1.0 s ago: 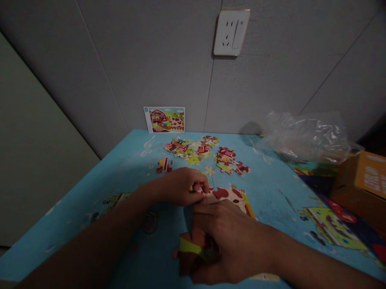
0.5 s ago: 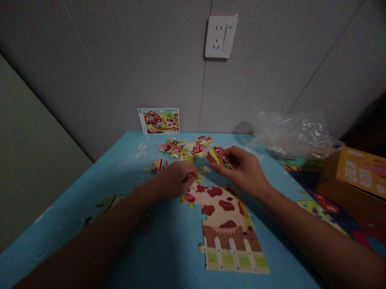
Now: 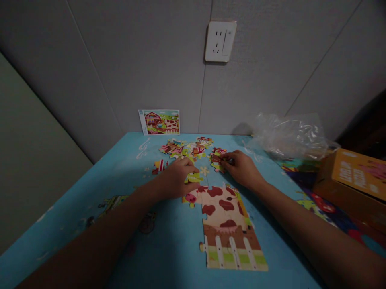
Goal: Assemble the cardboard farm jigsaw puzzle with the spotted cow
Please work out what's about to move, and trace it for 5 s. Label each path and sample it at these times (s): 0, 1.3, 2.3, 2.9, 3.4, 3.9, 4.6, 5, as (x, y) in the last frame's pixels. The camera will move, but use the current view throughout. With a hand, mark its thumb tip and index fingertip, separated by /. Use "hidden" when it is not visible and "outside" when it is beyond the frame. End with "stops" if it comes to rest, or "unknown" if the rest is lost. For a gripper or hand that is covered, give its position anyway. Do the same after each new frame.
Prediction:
brown puzzle piece with green stripe: (224, 160) (216, 152) (213, 149) stops
left hand: (199, 185)/(200, 174) (197, 183)/(200, 175) (173, 160)/(165, 153) (172, 158)/(172, 154) (198, 183)/(200, 178) (200, 197)/(204, 187) (183, 165)/(184, 156) (168, 165)/(163, 163)
right hand: (223, 162)/(220, 159) (223, 161)/(218, 160) (221, 165)/(218, 163) (222, 164)/(222, 161) (226, 159)/(228, 158) (218, 165)/(226, 158) (230, 157)/(236, 161) (224, 158)/(226, 158)

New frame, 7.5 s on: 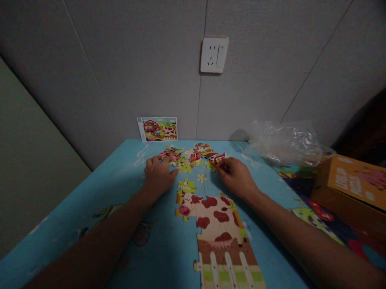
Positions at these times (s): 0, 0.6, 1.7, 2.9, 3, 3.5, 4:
pink pig puzzle piece: hidden hidden (161, 158) (205, 167) (215, 162) (216, 164) hidden
white and dark red puzzle piece: hidden hidden hidden hidden (168, 155) (167, 161) (195, 169)
left hand: (175, 169)/(171, 159) (170, 163)/(160, 153) (163, 161)/(166, 157) (185, 167)/(184, 152) (171, 160)/(168, 147) (170, 164)/(167, 157) (196, 179)/(195, 162)
right hand: (220, 169)/(218, 171) (218, 172)/(215, 173) (215, 175)/(211, 175) (215, 163)/(213, 161) (222, 159)/(222, 157) (223, 161)/(226, 155) (201, 173)/(200, 169)

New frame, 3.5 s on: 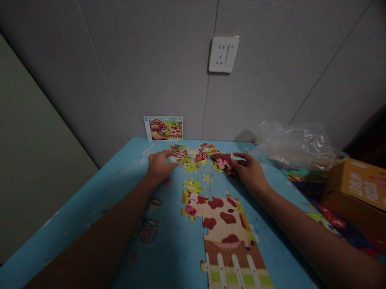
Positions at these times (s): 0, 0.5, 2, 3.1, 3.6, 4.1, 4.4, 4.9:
white and dark red puzzle piece: (173, 159) (202, 168) (229, 158) stops
left hand: (176, 162)/(173, 155) (202, 177)/(202, 161) (181, 163)/(182, 158) (182, 164)/(183, 159) (181, 166)/(185, 162) (191, 174)/(193, 168) (187, 169)/(187, 165) (190, 172)/(192, 168)
right hand: (230, 161)/(233, 154) (208, 172)/(207, 167) (227, 161)/(234, 157) (221, 166)/(220, 166) (221, 168)/(218, 167) (221, 170)/(219, 172) (221, 170)/(217, 171) (222, 173)/(217, 170)

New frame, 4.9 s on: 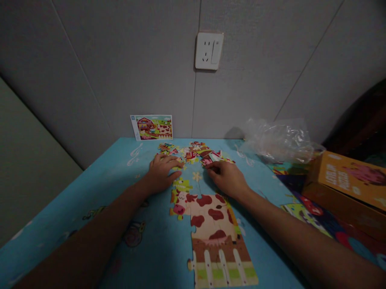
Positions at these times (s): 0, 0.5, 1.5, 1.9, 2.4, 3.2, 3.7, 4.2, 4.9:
white and dark red puzzle piece: (215, 157) (215, 157) (214, 159) (215, 160) (186, 163) (172, 163) hidden hidden hidden
left hand: (179, 173)/(182, 169) (179, 174)/(182, 168) (181, 175)/(184, 170) (185, 178)/(189, 170) (183, 168)/(180, 173) (176, 161)/(173, 159) unknown
right hand: (211, 172)/(206, 169) (210, 171)/(207, 171) (212, 166)/(214, 163) (219, 164)/(216, 158) (206, 166)/(203, 161) (205, 167)/(206, 158) (215, 166)/(222, 158) (218, 165)/(218, 157) (211, 163)/(215, 156)

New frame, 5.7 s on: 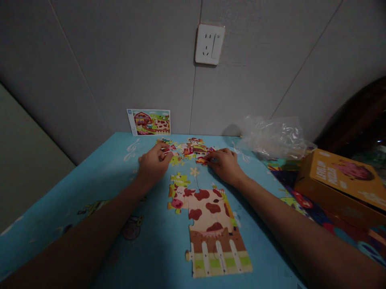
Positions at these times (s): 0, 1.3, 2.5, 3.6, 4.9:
left hand: (171, 155)/(169, 151) (163, 152)/(164, 148) (178, 161)/(181, 150) unknown
right hand: (208, 163)/(204, 161) (212, 159)/(212, 159) unknown

